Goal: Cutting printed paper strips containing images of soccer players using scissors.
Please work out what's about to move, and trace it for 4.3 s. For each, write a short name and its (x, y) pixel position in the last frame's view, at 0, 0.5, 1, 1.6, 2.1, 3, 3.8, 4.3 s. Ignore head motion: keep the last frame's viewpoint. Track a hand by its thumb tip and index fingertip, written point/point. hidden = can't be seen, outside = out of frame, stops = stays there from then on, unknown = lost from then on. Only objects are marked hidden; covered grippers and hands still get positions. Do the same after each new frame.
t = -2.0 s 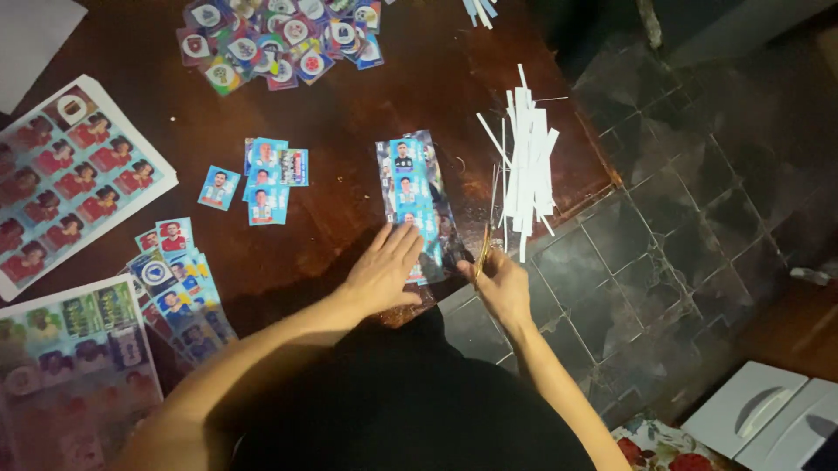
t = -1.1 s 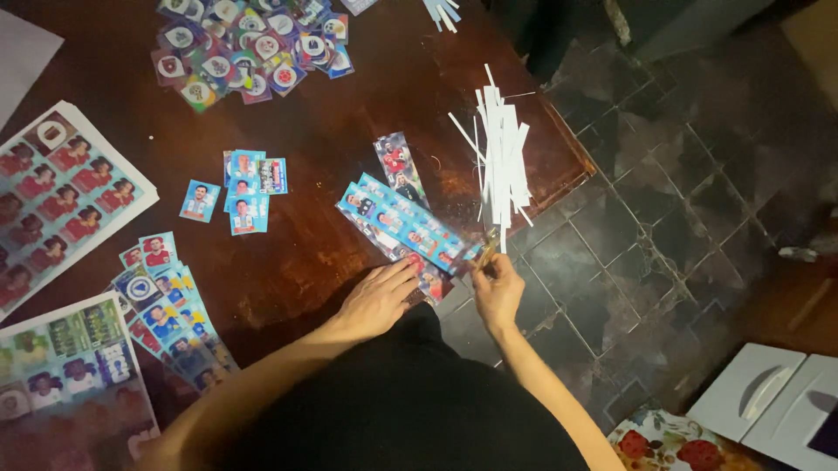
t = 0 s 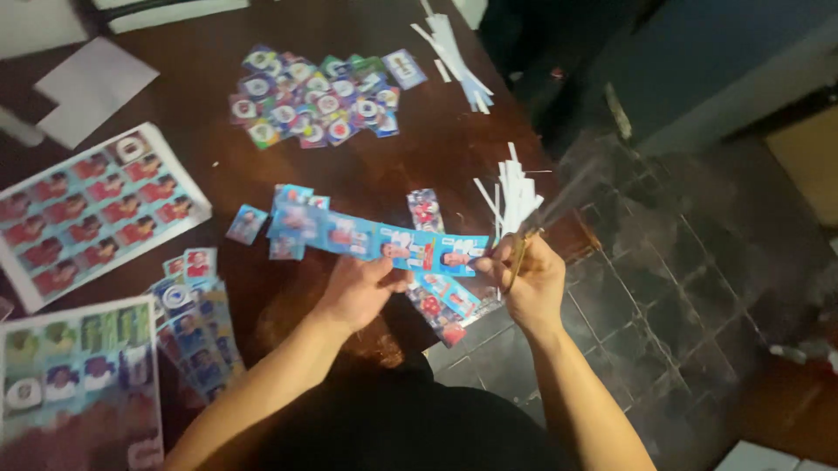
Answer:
gold-handled scissors: (524, 238) (371, 236) (321, 293) (337, 285) (341, 288) (342, 285) (341, 282) (339, 280)
blue strip of white-shirted player stickers: (380, 241) (125, 290) (235, 269) (256, 265) (264, 266) stops
left hand: (392, 256)/(399, 251) (177, 271)/(175, 265) (265, 263)/(254, 254) (288, 260)/(277, 248) (296, 261)/(289, 250) stops
right hand: (486, 261)/(501, 257) (367, 275)/(377, 276) (331, 337)/(336, 335) (348, 332)/(353, 333) (351, 332)/(352, 326) (349, 329)/(351, 324) (346, 328)/(355, 331) (343, 323)/(347, 328)

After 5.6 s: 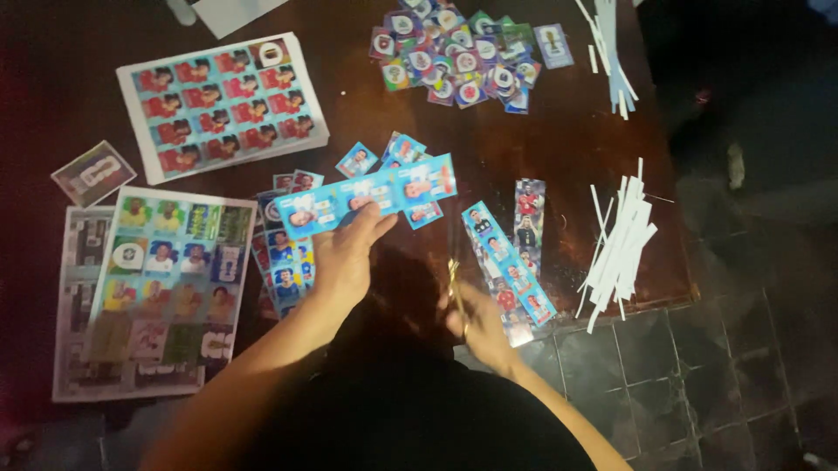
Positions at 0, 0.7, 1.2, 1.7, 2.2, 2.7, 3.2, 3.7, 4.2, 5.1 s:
gold-handled scissors: (453, 268) (443, 248) (443, 248) (441, 248) (436, 247) (411, 247) (474, 191) (449, 270) (443, 253) (439, 254)
blue strip of white-shirted player stickers: (368, 196) (404, 204) (406, 206) (403, 207) (399, 208) (337, 215) (405, 225) (408, 191) (432, 202) (431, 204)
left hand: (374, 210)/(367, 200) (409, 216)/(408, 203) (409, 219)/(405, 204) (409, 221)/(405, 207) (404, 220)/(402, 206) (363, 229)/(363, 211) (417, 239)/(415, 225) (396, 212)/(397, 197) (420, 222)/(419, 212) (419, 224)/(420, 215)
right hand: (449, 320)/(443, 309) (443, 301)/(435, 292) (441, 303)/(437, 292) (439, 303)/(438, 299) (431, 295)/(431, 298) (405, 284)/(412, 295) (450, 239)/(450, 245) (442, 323)/(441, 310) (443, 310)/(436, 299) (438, 311)/(435, 302)

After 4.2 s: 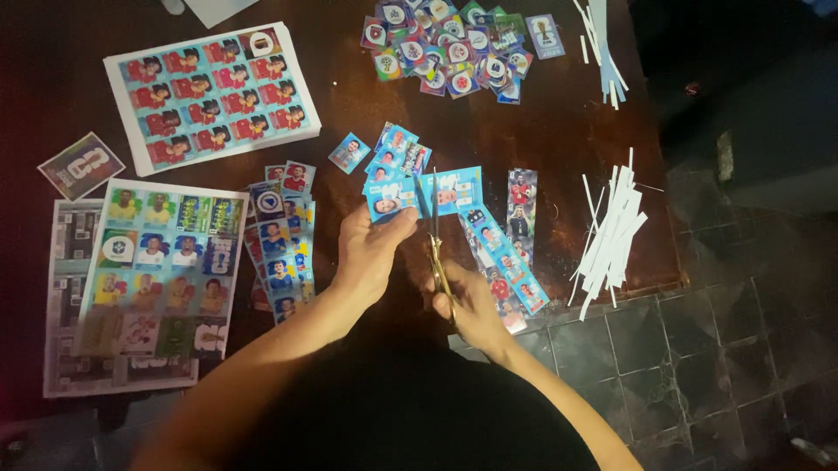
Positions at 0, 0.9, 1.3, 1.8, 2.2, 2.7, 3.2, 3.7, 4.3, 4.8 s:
gold-handled scissors: (435, 246) (430, 247) (429, 244) (427, 244) (409, 251) (469, 284) (470, 291) (493, 284) (518, 305) (537, 313)
blue strip of white-shirted player stickers: (423, 195) (421, 197) (420, 198) (416, 197) (356, 211) hidden hidden hidden hidden hidden
small bunch of blue player stickers: (425, 200) (425, 200) (425, 200) (425, 200) (425, 200) (433, 196) (429, 202) (447, 327) (420, 200) (390, 157)
left hand: (411, 215)/(410, 206) (410, 218)/(411, 209) (410, 218)/(408, 209) (407, 218)/(406, 209) (369, 219)/(371, 214) (412, 192)/(419, 205) (431, 243)/(415, 194) (431, 337)/(450, 321) (408, 202)/(422, 196) (375, 203)/(350, 156)
right hand: (436, 301)/(429, 292) (430, 303)/(428, 295) (426, 301)/(428, 297) (422, 295)/(423, 299) (403, 285)/(410, 296) (461, 318)/(460, 329) (460, 327)/(466, 337) (483, 318)/(483, 326) (504, 336)/(501, 350) (521, 338)/(518, 349)

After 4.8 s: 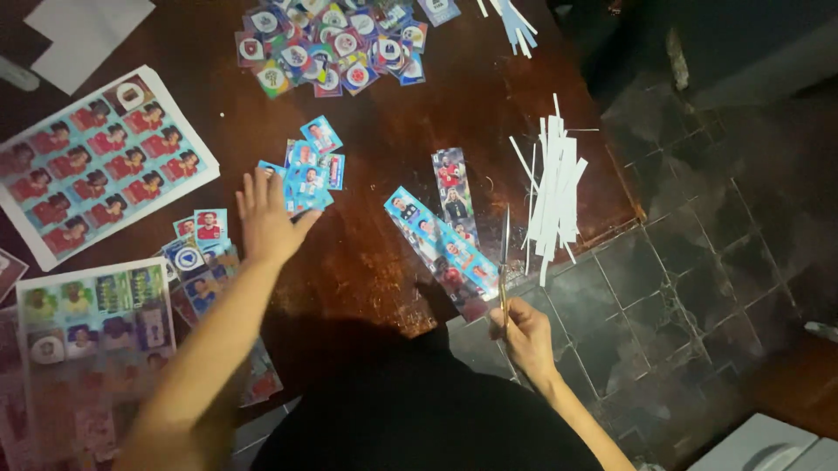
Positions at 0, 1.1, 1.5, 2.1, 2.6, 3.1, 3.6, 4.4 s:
gold-handled scissors: (504, 281) (526, 274) (519, 268) (554, 213) (394, 278) (365, 260) (374, 261) (372, 260)
blue sticker strip with black-shirted goalkeeper: (445, 243) (444, 228) (455, 228) (398, 217) (245, 237) (273, 243) (287, 242) (282, 245)
dark strip of player photos: (440, 263) (438, 246) (444, 249) (454, 256) stops
left hand: (316, 212)/(274, 173) (449, 297)/(454, 274) (448, 309)/(461, 285) (415, 245)/(426, 232) (287, 222)/(281, 211) (322, 230)/(316, 218) (335, 232)/(328, 220) (330, 233)/(327, 219)
right hand: (493, 311)/(494, 322) (501, 287)/(512, 295) (500, 279)/(511, 282) (506, 243)/(520, 241) (400, 334)/(406, 312) (376, 313)/(374, 305) (383, 319)/(384, 307) (379, 315)/(381, 314)

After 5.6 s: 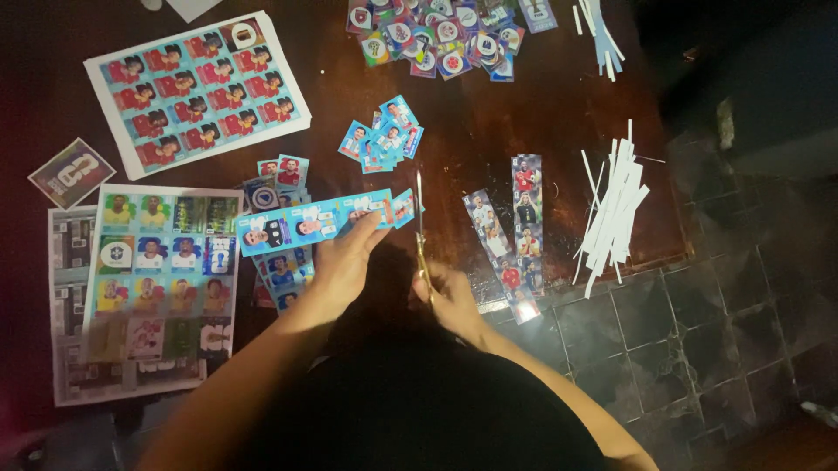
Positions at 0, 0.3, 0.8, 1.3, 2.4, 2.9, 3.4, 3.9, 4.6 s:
gold-handled scissors: (420, 242) (436, 234) (457, 253) (482, 257) (572, 263) (602, 266) (612, 263) (625, 264) (620, 260)
blue sticker strip with black-shirted goalkeeper: (316, 222) (329, 219) (361, 209) (392, 210) (504, 199) (556, 197) (581, 193) stops
left hand: (373, 217)/(371, 206) (392, 215)/(392, 200) (428, 211)/(423, 196) (460, 217)/(455, 203) (561, 222)/(557, 209) (611, 226)/(609, 215) (630, 223)/(628, 210) (632, 227)/(628, 213) (633, 225)/(632, 215)
right hand: (415, 282)/(415, 288) (432, 280)/(433, 281) (453, 307)/(452, 299) (481, 311)/(472, 304) (569, 312)/(545, 311) (583, 305)/(578, 312) (591, 296)/(589, 305) (612, 296)/(595, 304) (602, 289)/(589, 299)

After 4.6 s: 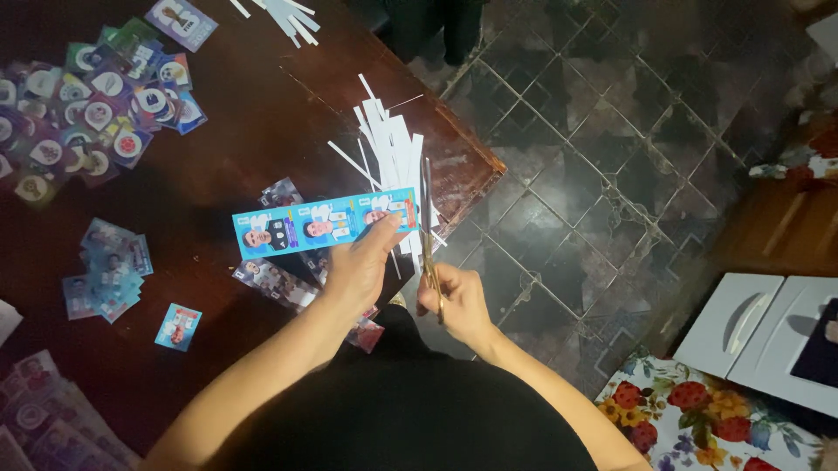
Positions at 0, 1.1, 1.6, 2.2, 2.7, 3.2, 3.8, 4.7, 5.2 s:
gold-handled scissors: (427, 243) (427, 244) (461, 163) (376, 210) (336, 286) (329, 293) (333, 290) (365, 281) (386, 271)
blue sticker strip with black-shirted goalkeeper: (326, 224) (322, 228) (304, 240) (245, 279) (194, 312) (191, 312) (194, 311) (239, 283) (260, 270)
left hand: (395, 219)/(392, 207) (393, 223)/(388, 207) (376, 233)/(369, 221) (321, 261)/(314, 246) (278, 279)/(270, 263) (273, 275)/(263, 262) (276, 275)/(268, 259) (319, 259)/(314, 248) (339, 249)/(334, 233)
right hand: (417, 292)/(427, 296) (413, 293)/(423, 297) (421, 213)/(427, 211) (360, 265)/(372, 257) (338, 356)/(355, 334) (337, 371)/(357, 346) (340, 366)/(362, 344) (365, 355)/(386, 335) (383, 338)/(403, 327)

